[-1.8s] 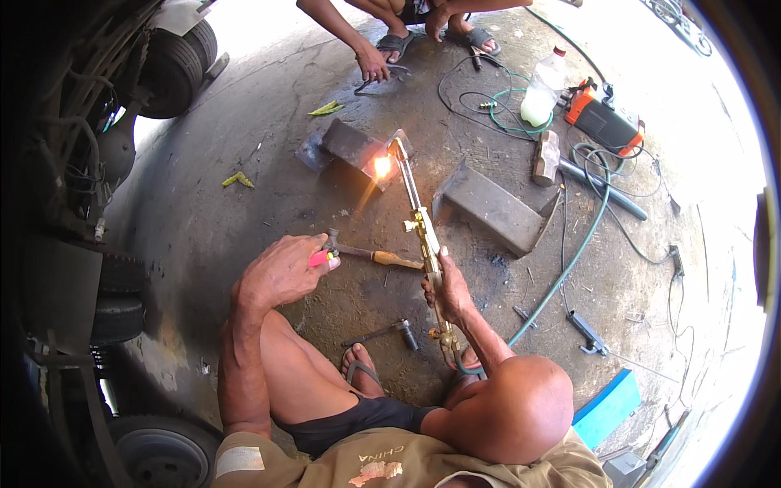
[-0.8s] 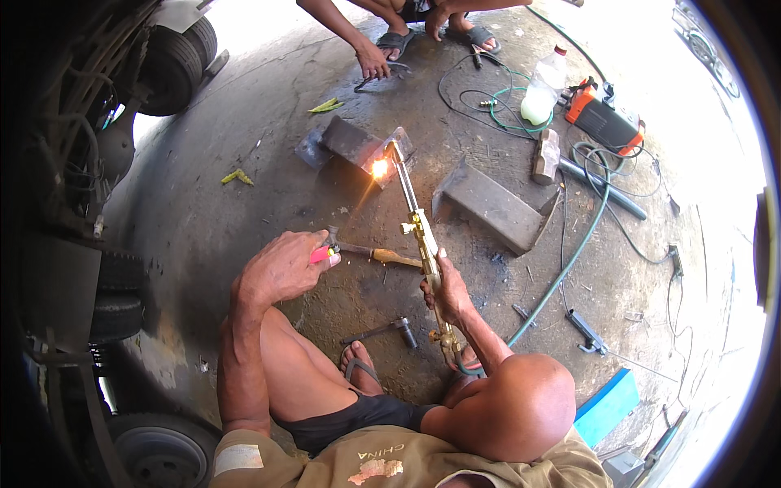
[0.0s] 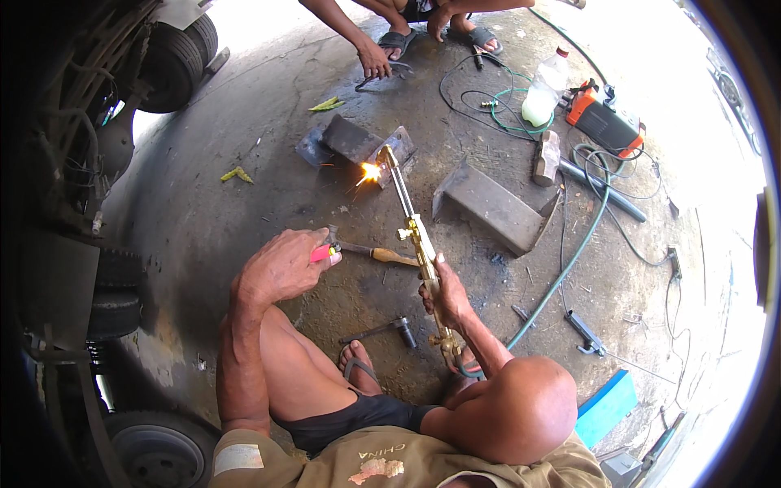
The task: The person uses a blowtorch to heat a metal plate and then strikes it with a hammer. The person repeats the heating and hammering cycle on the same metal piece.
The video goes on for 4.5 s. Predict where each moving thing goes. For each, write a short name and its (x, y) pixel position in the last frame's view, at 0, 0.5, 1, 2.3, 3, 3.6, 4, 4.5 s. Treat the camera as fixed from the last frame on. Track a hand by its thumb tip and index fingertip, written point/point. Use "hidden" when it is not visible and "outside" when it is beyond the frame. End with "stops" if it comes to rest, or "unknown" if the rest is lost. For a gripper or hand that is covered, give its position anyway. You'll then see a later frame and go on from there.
pink lighter: (323, 253) (325, 253) (330, 254) (339, 257) (349, 275) (409, 330) stops
left hand: (333, 256)/(319, 233) (335, 255)/(323, 232) (340, 257)/(327, 236) (345, 262)/(332, 245) (343, 278)/(335, 269) (426, 333)/(431, 341) stops

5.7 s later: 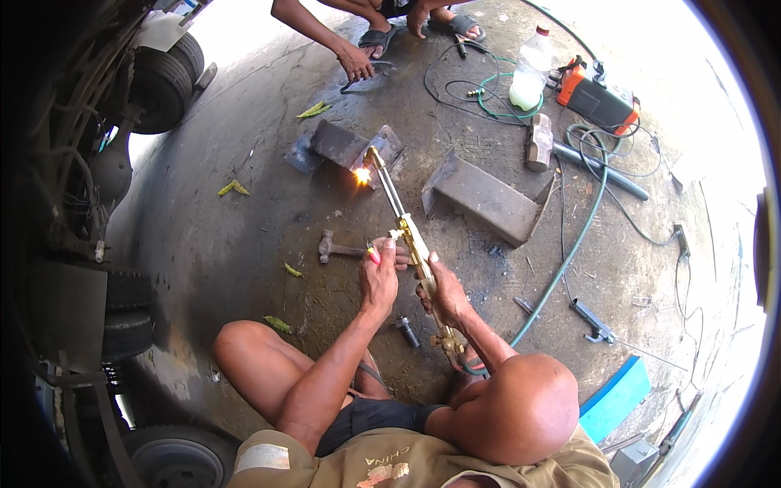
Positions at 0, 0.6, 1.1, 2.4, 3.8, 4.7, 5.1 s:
pink lighter: (373, 255) (377, 244) (378, 242) (383, 229) (217, 226) (226, 239) (231, 234)
left hand: (388, 240)/(395, 241) (391, 229)/(402, 237) (391, 229)/(402, 237) (399, 219)/(407, 229) (241, 207)/(244, 211) (242, 232)/(244, 236) (249, 228)/(249, 234)

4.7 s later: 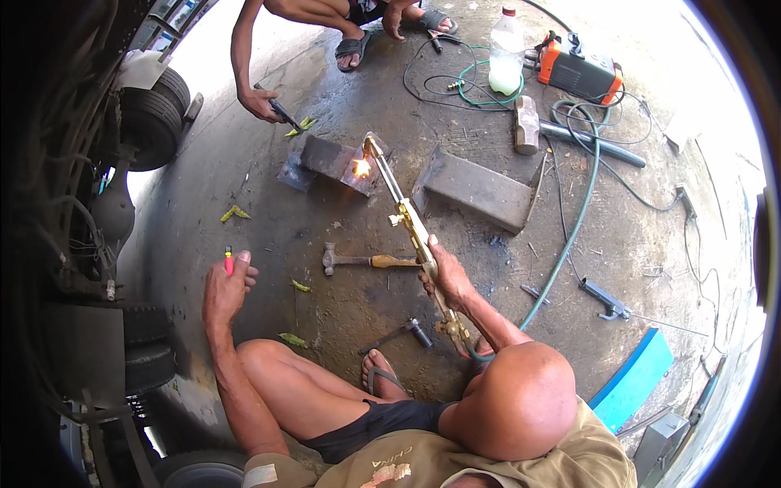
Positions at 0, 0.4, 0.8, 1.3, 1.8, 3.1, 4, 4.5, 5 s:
pink lighter: (229, 261) (234, 256) (234, 256) (236, 257) (238, 257) (243, 252) (245, 251) (244, 252) (327, 284)
left hand: (243, 252)/(247, 257) (249, 248)/(251, 253) (250, 246)/(252, 254) (249, 247)/(253, 258) (252, 245)/(253, 263) (257, 242)/(256, 259) (258, 241)/(257, 261) (258, 241)/(258, 262) (335, 281)/(325, 285)

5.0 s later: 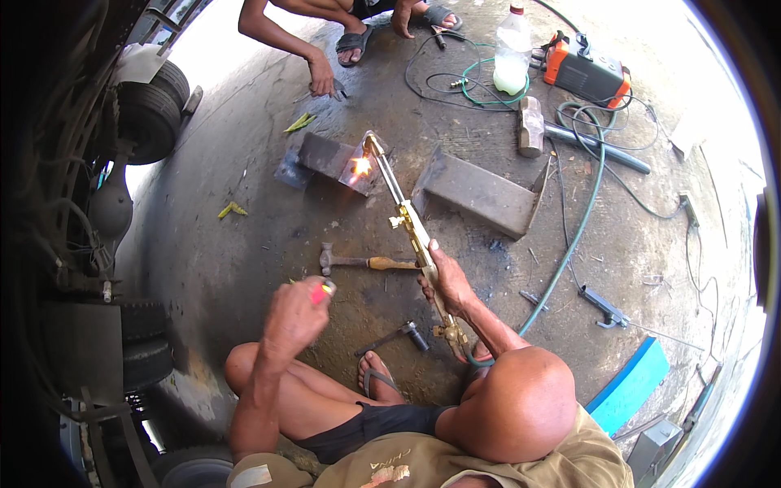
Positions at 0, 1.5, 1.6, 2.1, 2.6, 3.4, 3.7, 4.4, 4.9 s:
pink lighter: (321, 293) (413, 322) (412, 320) stops
left hand: (329, 290)/(319, 293) (431, 320)/(437, 331) (429, 317)/(436, 329) (426, 313)/(433, 326) stops

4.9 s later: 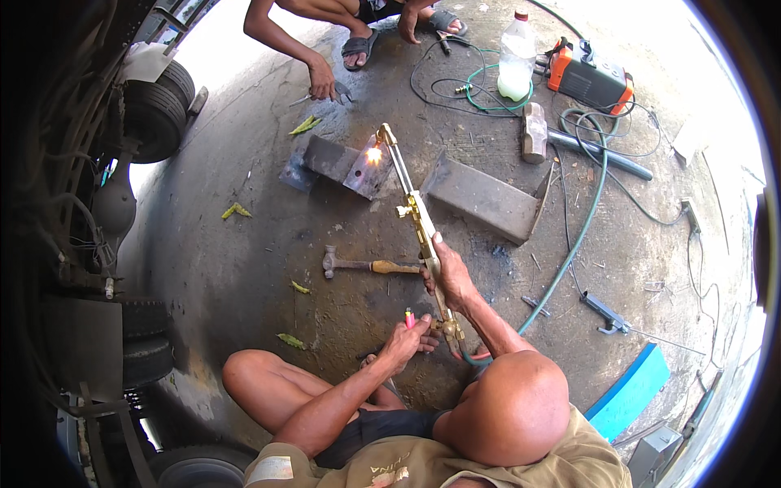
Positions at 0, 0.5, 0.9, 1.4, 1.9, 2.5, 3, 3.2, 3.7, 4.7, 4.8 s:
brass gas cutting torch: (425, 227) (426, 227) (424, 225) (422, 228) (421, 234) (420, 237) (416, 241) (417, 237) (416, 235) (419, 226) (419, 225)
right hand: (438, 234)/(423, 257) (438, 234)/(423, 257) (438, 233)/(423, 256) (436, 235)/(420, 258) (435, 243)/(422, 264) (431, 247)/(420, 266) (429, 250)/(416, 267) (427, 246)/(414, 264) (427, 245)/(415, 268) (427, 237)/(415, 260) (428, 236)/(415, 259)

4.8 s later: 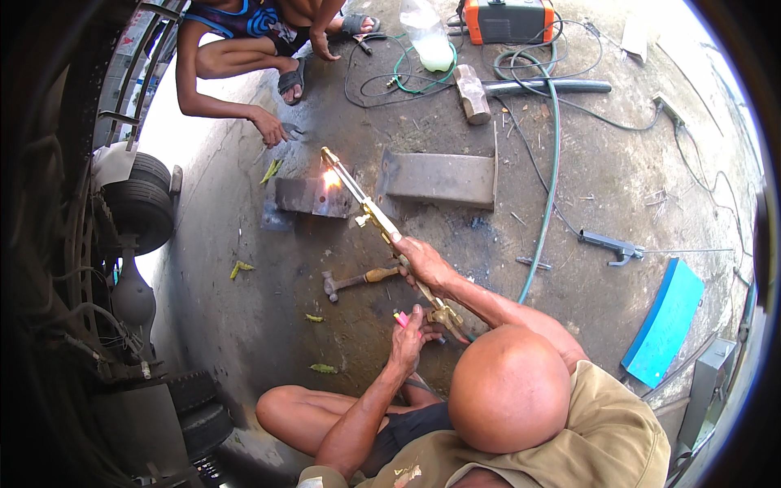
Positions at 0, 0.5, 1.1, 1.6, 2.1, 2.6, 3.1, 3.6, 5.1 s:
brass gas cutting torch: (387, 227) (385, 223) (390, 238) (391, 244) (388, 242) (391, 244) (391, 245) (392, 249) (394, 254)
pink lighter: (402, 318) (399, 318) (409, 321) (412, 320) (413, 320) (415, 320) (417, 320) (420, 321) (429, 328)
left hand: (416, 306)/(435, 310) (414, 304)/(433, 305) (422, 309)/(440, 314) (426, 311)/(442, 316) (428, 311)/(442, 316) (428, 310)/(444, 317) (430, 311)/(444, 318) (432, 313)/(448, 319) (443, 319)/(456, 331)
right hand: (395, 234)/(397, 259) (392, 231)/(396, 256) (397, 245)/(402, 269) (400, 249)/(403, 272) (398, 249)/(401, 271) (401, 252)/(403, 273) (402, 253)/(404, 274) (404, 256)/(406, 275) (404, 262)/(407, 281)

